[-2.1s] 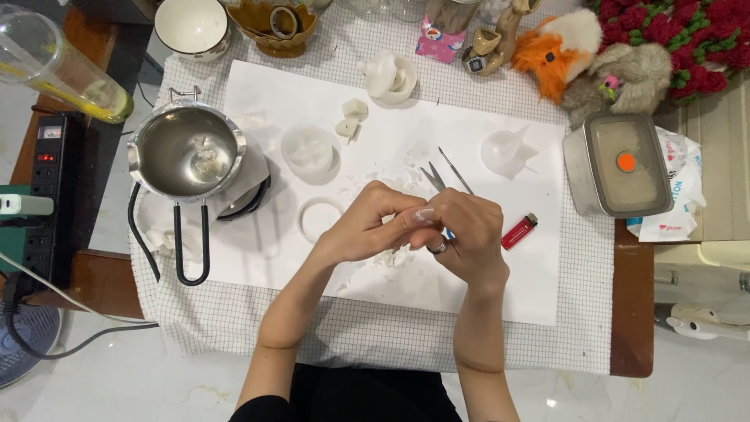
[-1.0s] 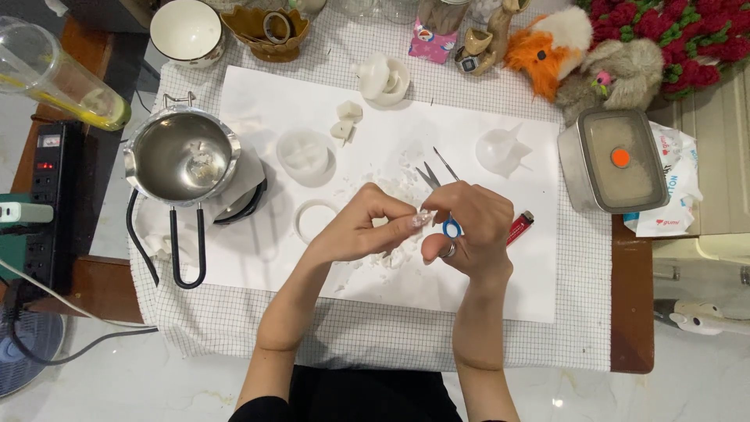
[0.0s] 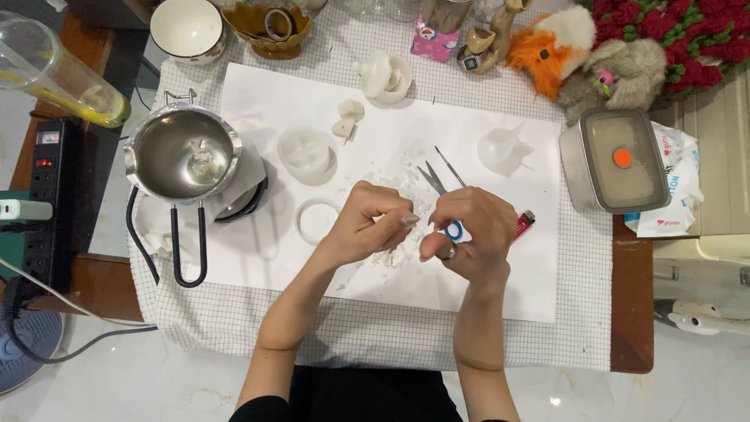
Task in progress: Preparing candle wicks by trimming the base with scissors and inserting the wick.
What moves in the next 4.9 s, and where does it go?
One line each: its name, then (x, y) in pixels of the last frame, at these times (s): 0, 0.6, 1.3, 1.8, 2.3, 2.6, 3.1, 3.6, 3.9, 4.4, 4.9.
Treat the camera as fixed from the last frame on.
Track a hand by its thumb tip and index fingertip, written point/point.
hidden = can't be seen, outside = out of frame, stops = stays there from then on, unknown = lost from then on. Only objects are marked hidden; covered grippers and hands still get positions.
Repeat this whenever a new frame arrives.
small wax piece with wick: (412, 220) (431, 220) (427, 225) (421, 211) (424, 220) (423, 221) (430, 231) (417, 227) (400, 207) (423, 212) (426, 213)
left hand: (417, 214)/(390, 251) (437, 216)/(417, 254) (431, 222)/(424, 244) (417, 207)/(405, 240) (425, 208)/(397, 240) (432, 213)/(411, 247) (437, 229)/(417, 241) (419, 217)/(422, 240) (401, 203)/(392, 240) (424, 207)/(406, 240) (422, 213)/(411, 238)
right hand: (416, 251)/(434, 227) (424, 237)/(433, 228) (479, 232)/(457, 245) (435, 215)/(430, 207) (409, 245)/(420, 223) (414, 231)/(426, 234) (435, 230)/(438, 246) (454, 247)/(444, 249) (426, 222)/(433, 227) (416, 234)/(428, 231) (423, 241)/(431, 206)

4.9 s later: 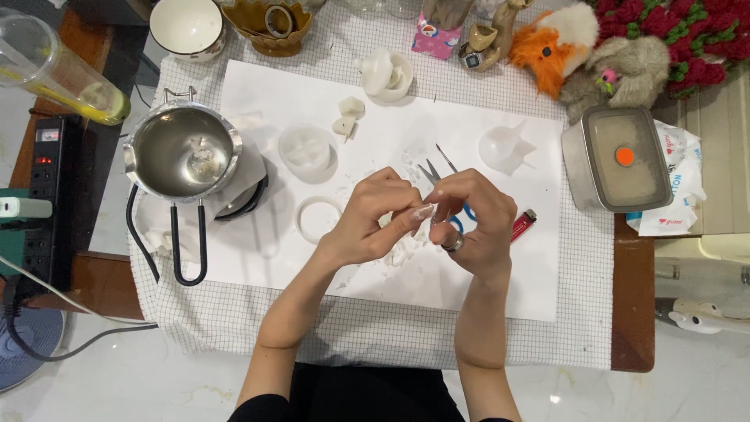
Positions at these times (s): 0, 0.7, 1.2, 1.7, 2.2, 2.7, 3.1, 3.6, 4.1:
white plastic ring: (319, 219) hidden hidden hidden hidden (391, 168) (397, 172) (394, 160) (409, 179)
left hand: (424, 210)/(413, 235) (386, 196)/(372, 215) (372, 184)/(359, 192) (370, 172)/(363, 170) (365, 175)/(359, 171) (371, 198)/(369, 165) (373, 187)/(366, 161) (372, 176)/(371, 162) (360, 183)/(364, 167)
right hand: (426, 238)/(434, 203) (411, 197)/(421, 197) (377, 195)/(384, 188) (341, 265)/(335, 258) (389, 233)/(378, 241) (400, 197)/(398, 196) (415, 186)/(411, 187) (406, 167)/(408, 174) (410, 192)/(414, 197)

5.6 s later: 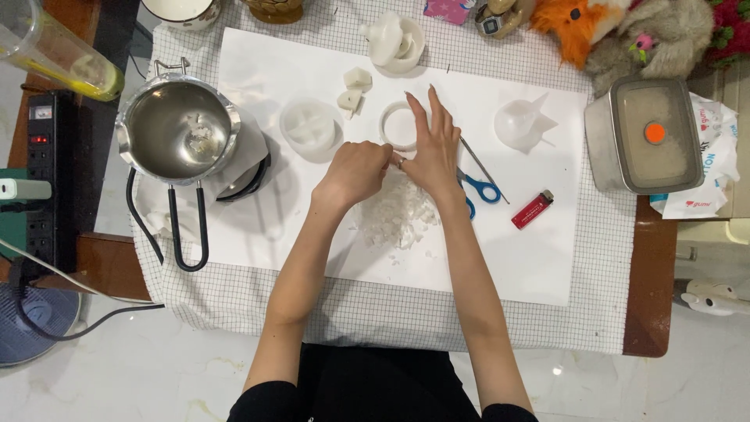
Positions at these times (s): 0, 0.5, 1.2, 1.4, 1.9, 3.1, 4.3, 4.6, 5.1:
small wax piece with wick: hidden hidden (416, 151) (425, 152) (421, 149) (428, 170) (449, 177) (452, 204) (443, 200)
left hand: (380, 174)/(382, 171) (372, 175)/(371, 173) (397, 141)/(402, 144) (412, 150)/(416, 159) (411, 132)/(423, 160) (434, 165)/(456, 108) (441, 183)/(434, 181) (439, 197)/(427, 220) (438, 194)/(432, 200)
right hand: (391, 152)/(408, 97) (383, 145)/(416, 103) (415, 152)/(421, 162) (428, 151)/(430, 166) (427, 167)/(431, 156) (435, 179)/(442, 167) (458, 180)/(460, 169) (445, 216)/(445, 183) (452, 195)/(459, 197)

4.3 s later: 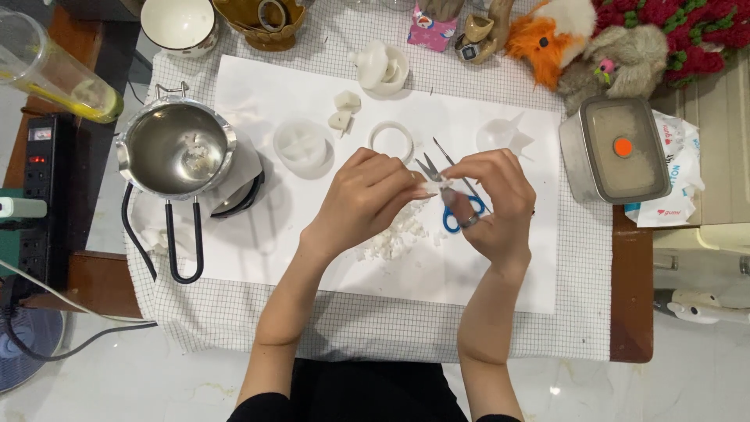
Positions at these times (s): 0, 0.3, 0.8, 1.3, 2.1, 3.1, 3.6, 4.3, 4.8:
small wax piece with wick: (435, 185) (437, 209) (429, 206) (445, 198) (428, 214) (422, 205) (411, 194) hidden hidden
left hand: (427, 191)/(421, 190) (426, 204)/(416, 225) (425, 200)/(419, 207) (426, 206)/(419, 193) (427, 208)/(420, 228) (417, 196)/(401, 222) (410, 194)/(410, 195) (401, 153)/(449, 157) (374, 122)/(447, 126)
right hand: (442, 187)/(444, 178) (431, 220)/(430, 190) (438, 201)/(444, 205) (446, 186)/(446, 211) (427, 224)/(435, 214) (426, 202)/(428, 215) (425, 181)/(421, 226) (414, 194)/(431, 124) (380, 210)/(375, 145)

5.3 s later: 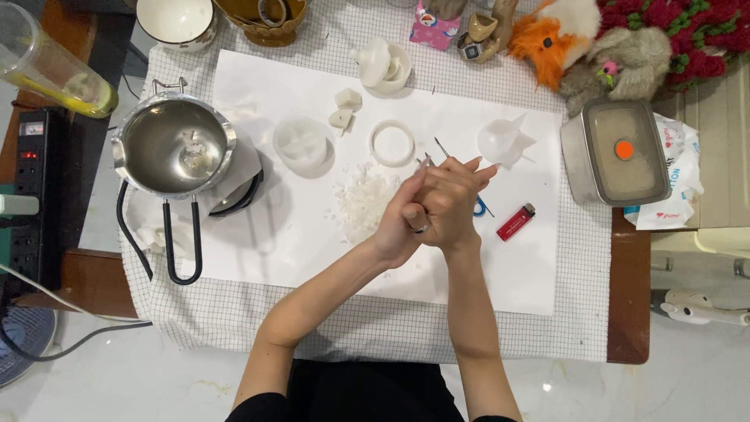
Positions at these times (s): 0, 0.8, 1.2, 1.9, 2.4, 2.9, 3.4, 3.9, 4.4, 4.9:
small wax piece with wick: hidden (415, 145) (473, 179) hidden hidden hidden hidden hidden hidden hidden
white wax candle chunk: (341, 118) (342, 118) (343, 118) (341, 118) (354, 91) (369, 128) (372, 145) (380, 180) (398, 196) (402, 204)
thin metal carving tool: (446, 154) (446, 154) (446, 154) (448, 178) (458, 162) (472, 129) hidden hidden hidden hidden
left hand: (429, 147)/(468, 169) (376, 118)/(367, 90) (344, 137)/(339, 106) (355, 139)/(354, 117) (352, 107)/(348, 78) (367, 141)/(381, 92) (367, 142)/(392, 112) (413, 193)/(403, 142) (429, 219)/(425, 170) (434, 231)/(426, 184)
right hand: (399, 212)/(418, 209) (451, 169)/(418, 146) (464, 173)/(468, 161) (456, 179)/(455, 171) (461, 167)/(461, 168) (483, 132)/(480, 120) (486, 151)/(476, 147) (472, 195)/(466, 192) (441, 216)/(442, 212) (441, 224)/(440, 220)

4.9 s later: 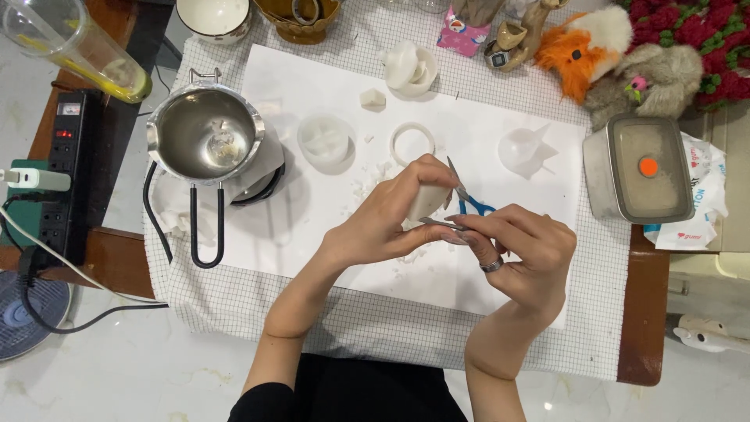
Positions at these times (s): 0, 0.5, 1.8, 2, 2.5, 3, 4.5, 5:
white wax candle chunk: (428, 202) (428, 209) (429, 226) (428, 223) (282, 182) (43, 255) (4, 275) (9, 274)
thin metal carving tool: (449, 225) (447, 237) (458, 239) (456, 235) (433, 215) (260, 21) hidden hidden
left hand: (457, 231)/(453, 184) (461, 244)/(456, 189) (462, 244)/(454, 210) (462, 244)/(453, 204) (288, 217)/(296, 159) (25, 268)/(44, 238) outside/(2, 262) outside/(9, 260)
right hand: (463, 225)/(463, 221) (463, 234)/(464, 229) (469, 234)/(472, 230) (470, 232)/(473, 229) (445, 214)/(447, 210) (299, 42)/(262, 10) (273, 23)/outside (277, 23)/outside

